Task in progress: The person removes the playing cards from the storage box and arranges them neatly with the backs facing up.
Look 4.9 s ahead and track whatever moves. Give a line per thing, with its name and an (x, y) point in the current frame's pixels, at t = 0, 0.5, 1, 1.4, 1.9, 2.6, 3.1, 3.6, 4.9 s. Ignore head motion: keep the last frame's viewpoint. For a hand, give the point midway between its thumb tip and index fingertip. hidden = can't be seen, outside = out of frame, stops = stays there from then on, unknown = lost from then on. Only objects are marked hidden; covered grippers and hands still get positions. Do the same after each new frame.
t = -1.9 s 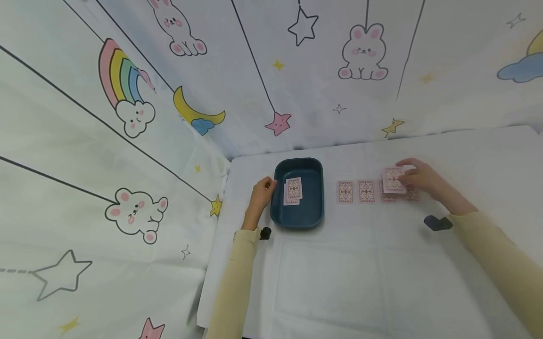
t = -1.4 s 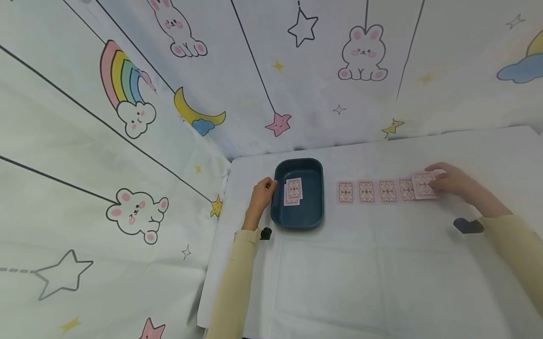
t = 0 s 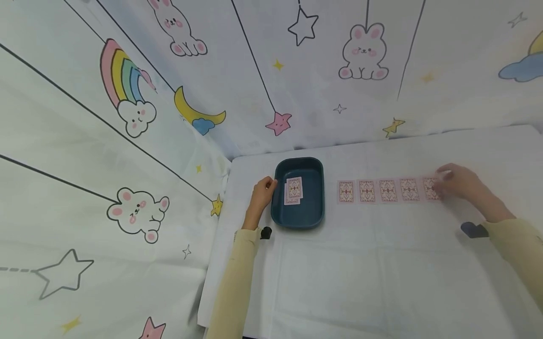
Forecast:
pink-backed playing card: (294, 187) (294, 187) (294, 187) (294, 187) (294, 187) (292, 189) (292, 189) (292, 187) (325, 175)
right hand: (441, 178) (414, 167) (381, 167) (350, 165) (309, 169) (292, 183) (294, 185) (293, 180) (330, 167)

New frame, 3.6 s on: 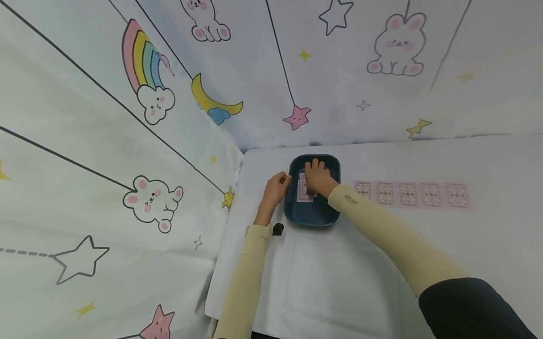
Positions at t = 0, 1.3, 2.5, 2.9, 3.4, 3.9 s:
pink-backed playing card: (308, 185) (345, 175) (388, 179) (398, 182) (418, 184) (439, 187)
right hand: (309, 177) (350, 167) (393, 170) (404, 171) (424, 173) (448, 176)

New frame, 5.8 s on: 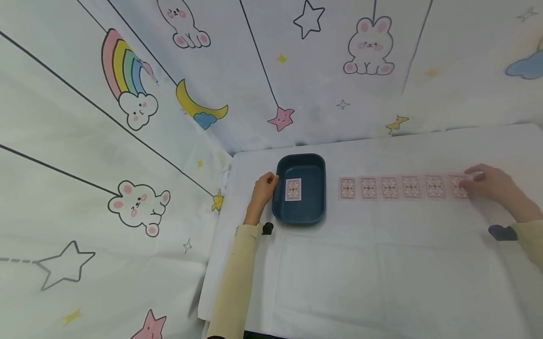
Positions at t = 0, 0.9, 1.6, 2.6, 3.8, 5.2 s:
pink-backed playing card: (293, 189) (293, 189) (293, 189) (293, 189) (289, 189) (310, 177)
right hand: (472, 175) (405, 157) (350, 155) (291, 178) (289, 186) (315, 168)

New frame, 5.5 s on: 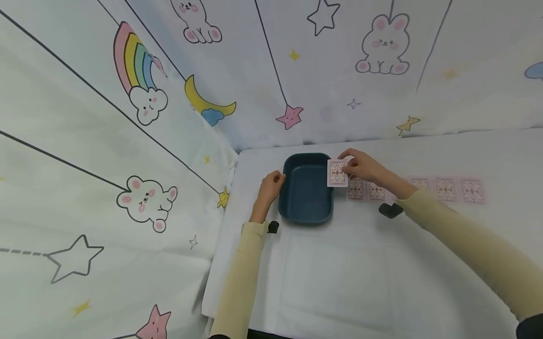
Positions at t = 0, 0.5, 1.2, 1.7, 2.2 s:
pink-backed playing card: (338, 173) (358, 175) (386, 175) (406, 177) hidden
right hand: (342, 164) (363, 165) (392, 167) (412, 167) unknown

